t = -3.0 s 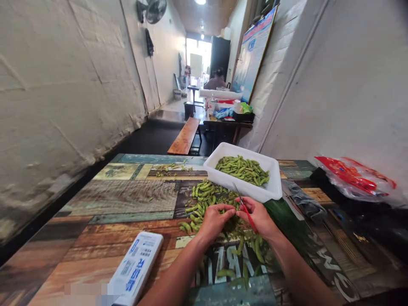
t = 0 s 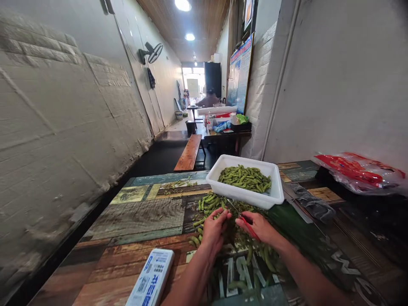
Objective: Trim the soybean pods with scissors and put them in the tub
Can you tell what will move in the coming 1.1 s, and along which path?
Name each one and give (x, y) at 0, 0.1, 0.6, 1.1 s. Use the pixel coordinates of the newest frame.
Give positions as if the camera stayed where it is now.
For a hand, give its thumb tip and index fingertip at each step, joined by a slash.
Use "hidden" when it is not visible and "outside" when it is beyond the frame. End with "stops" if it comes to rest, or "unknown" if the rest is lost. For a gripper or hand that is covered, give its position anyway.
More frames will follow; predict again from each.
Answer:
left hand: (230, 209)/(224, 208) (230, 208)/(225, 209) (235, 212)/(232, 217) (231, 209)/(230, 212)

